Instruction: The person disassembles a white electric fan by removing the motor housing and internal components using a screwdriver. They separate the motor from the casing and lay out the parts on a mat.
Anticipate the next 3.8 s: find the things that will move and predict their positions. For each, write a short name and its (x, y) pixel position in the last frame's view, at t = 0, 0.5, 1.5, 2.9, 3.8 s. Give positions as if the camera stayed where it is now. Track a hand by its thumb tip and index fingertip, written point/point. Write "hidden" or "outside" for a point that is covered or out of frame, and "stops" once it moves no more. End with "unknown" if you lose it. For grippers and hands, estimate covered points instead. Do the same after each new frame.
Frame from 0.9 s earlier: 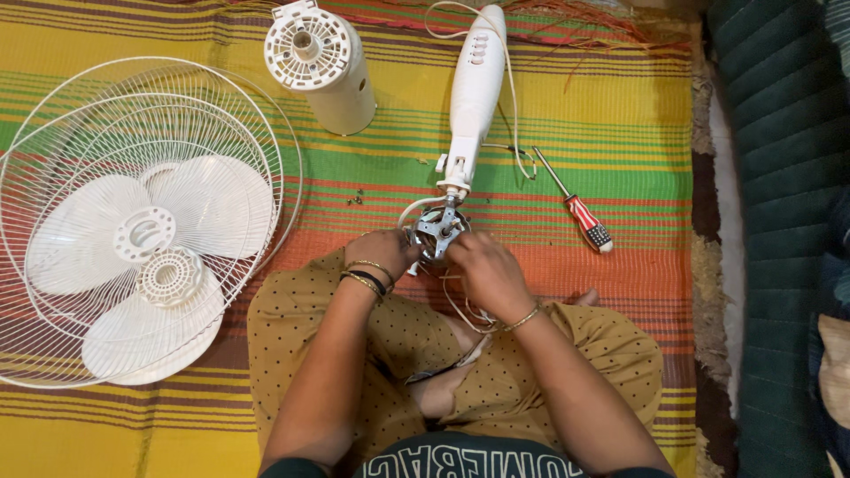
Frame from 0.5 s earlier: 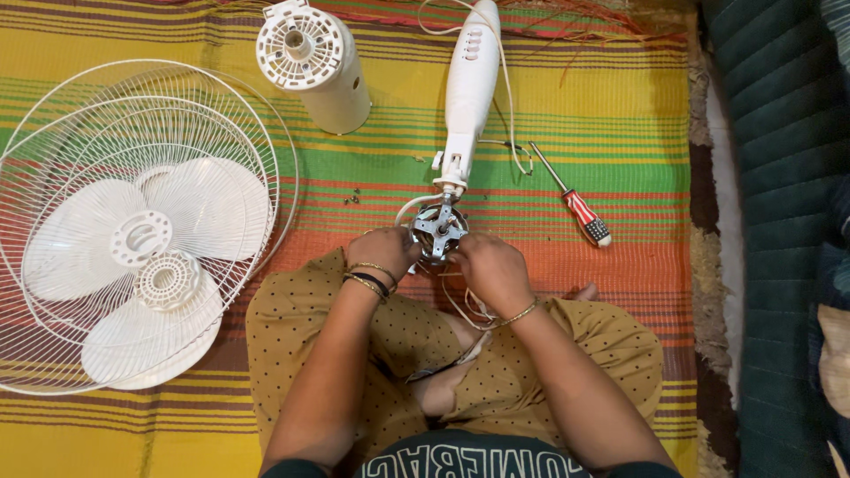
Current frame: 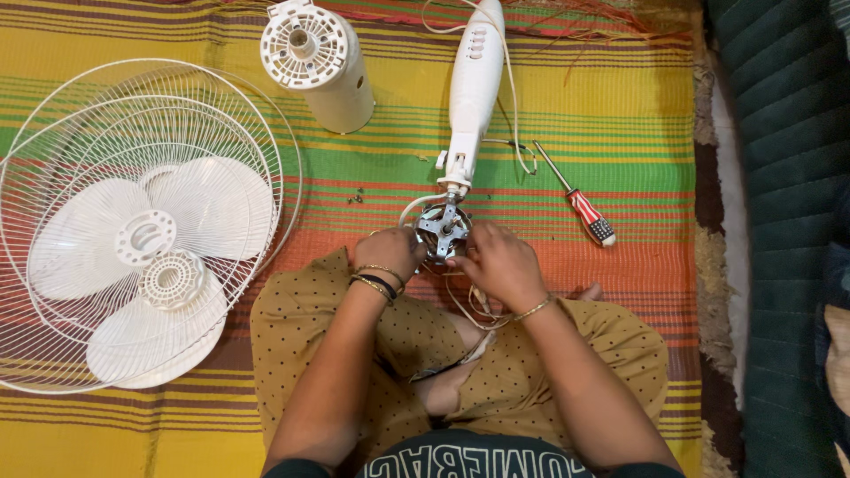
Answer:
left hand: (424, 245)/(409, 246) (424, 246)/(410, 246) (448, 253)/(429, 248) (418, 244)/(401, 238) (418, 241)/(399, 235)
right hand: (457, 260)/(476, 247) (476, 259)/(462, 247) (476, 256)/(484, 253) (461, 262)/(447, 251) (449, 257)/(460, 244)

